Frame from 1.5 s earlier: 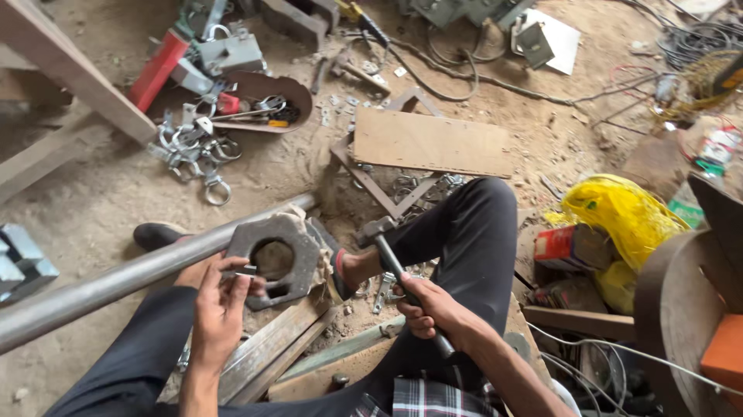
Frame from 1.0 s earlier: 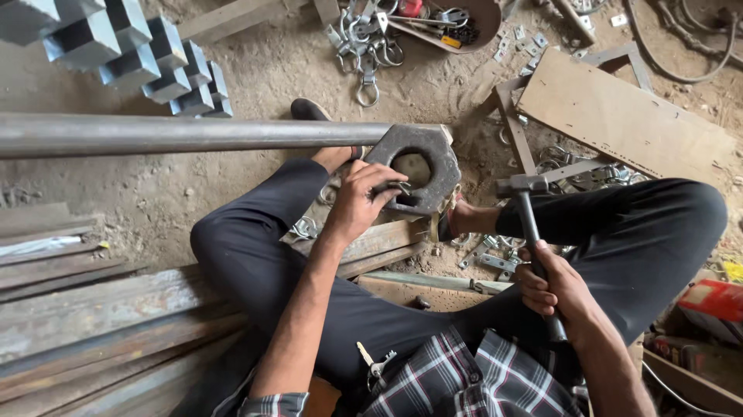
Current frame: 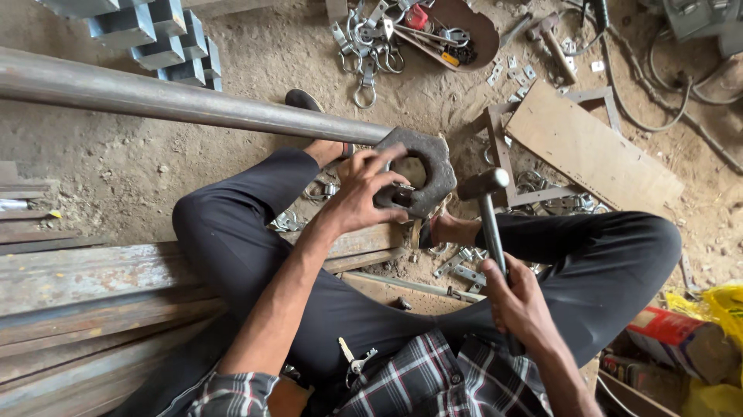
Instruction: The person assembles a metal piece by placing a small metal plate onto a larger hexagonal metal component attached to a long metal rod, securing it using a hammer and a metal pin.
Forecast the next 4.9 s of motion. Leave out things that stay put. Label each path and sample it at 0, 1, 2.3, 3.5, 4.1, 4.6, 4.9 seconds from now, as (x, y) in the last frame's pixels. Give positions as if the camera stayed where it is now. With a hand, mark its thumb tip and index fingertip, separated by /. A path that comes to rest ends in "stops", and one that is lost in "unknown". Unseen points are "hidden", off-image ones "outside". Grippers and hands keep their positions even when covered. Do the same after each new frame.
hammer with dark metal handle: (493, 241) (486, 233) (445, 204) (405, 188) (430, 204) (441, 201) (431, 204)
small metal plate with a hole: (402, 189) (401, 176) (379, 170) hidden hidden hidden hidden
left hand: (406, 223)/(406, 188) (403, 180)/(397, 177) (336, 161)/(348, 161) (330, 154)/(344, 154) (348, 140)/(349, 142) (439, 63)/(440, 66) (384, 169)/(379, 174)
right hand: (488, 262)/(484, 275) (488, 252)/(482, 274) (456, 230)/(451, 192) (420, 221)/(411, 184) (445, 240)/(440, 205) (453, 234)/(447, 198) (445, 234)/(437, 199)

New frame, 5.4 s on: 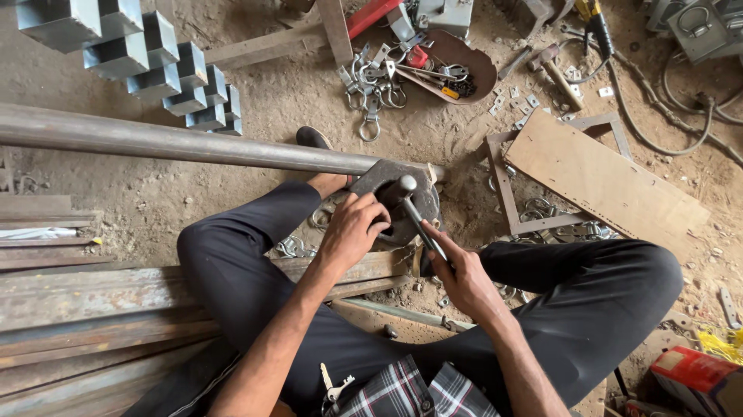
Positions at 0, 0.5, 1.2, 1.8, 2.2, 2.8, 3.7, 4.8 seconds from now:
hammer with dark metal handle: (419, 222) (418, 220) (416, 222) (385, 209) (417, 209) (422, 219) (424, 236) (429, 229)
left hand: (387, 226)/(383, 221) (355, 187)/(352, 191) (338, 180)/(335, 180) (320, 185)/(331, 184) (364, 190)/(359, 187) (310, 190)/(312, 190) (384, 184)/(377, 177) (404, 193)/(402, 173)
right hand: (428, 253)/(424, 217) (432, 253)/(427, 217) (428, 258)/(425, 221) (396, 247)/(390, 215) (429, 253)/(426, 215) (431, 260)/(428, 221) (433, 275)/(457, 218) (559, 165)/(545, 157)

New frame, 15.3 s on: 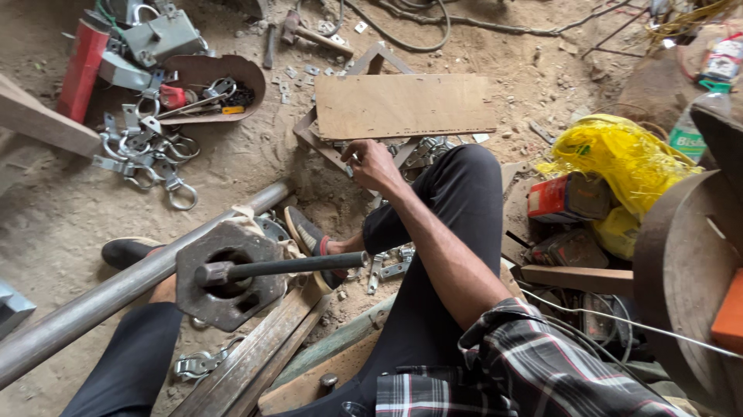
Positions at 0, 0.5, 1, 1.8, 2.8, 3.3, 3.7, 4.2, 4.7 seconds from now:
hammer with dark metal handle: (276, 268) (276, 268) (276, 268) (276, 268) (300, 136) (380, 124) (389, 136) (378, 148) (379, 155)
metal strap latch with ring: hidden hidden hidden (272, 323) (217, 384) (223, 388) (229, 379) (173, 376) (259, 256)
right hand: (352, 162)/(343, 163) (352, 162)/(342, 161) (345, 166)/(335, 164) (416, 196)/(374, 187) (347, 189)/(355, 206) (383, 144)/(395, 159) (387, 146)/(380, 165) (361, 167)/(369, 172) (306, 190)/(293, 206)

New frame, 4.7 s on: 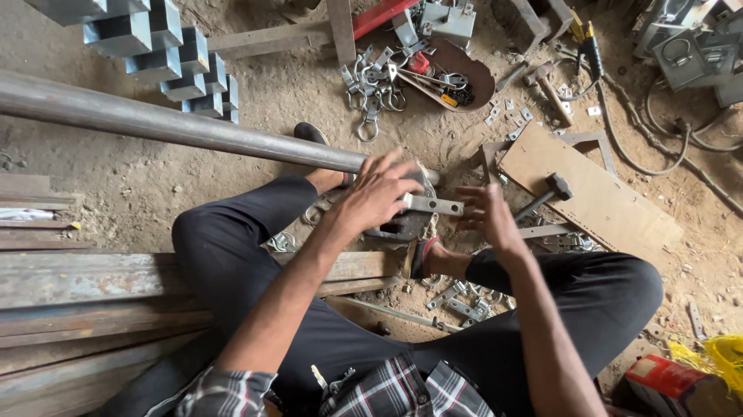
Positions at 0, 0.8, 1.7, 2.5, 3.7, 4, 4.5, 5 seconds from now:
round metal disc with center hole: outside outside outside outside (474, 252) (468, 246) stops
left hand: (405, 211)/(423, 185) (401, 205)/(389, 169) (400, 292)/(393, 280) (403, 296)/(403, 285) (452, 272)/(452, 252) (446, 256)/(445, 240) (444, 254)/(443, 239) (441, 265)/(452, 227)
right hand: (490, 187)/(463, 192) (450, 184)/(445, 183) (644, 289)/(648, 281) outside/(563, 412) (465, 245)/(470, 246) (467, 239)/(467, 237) stops

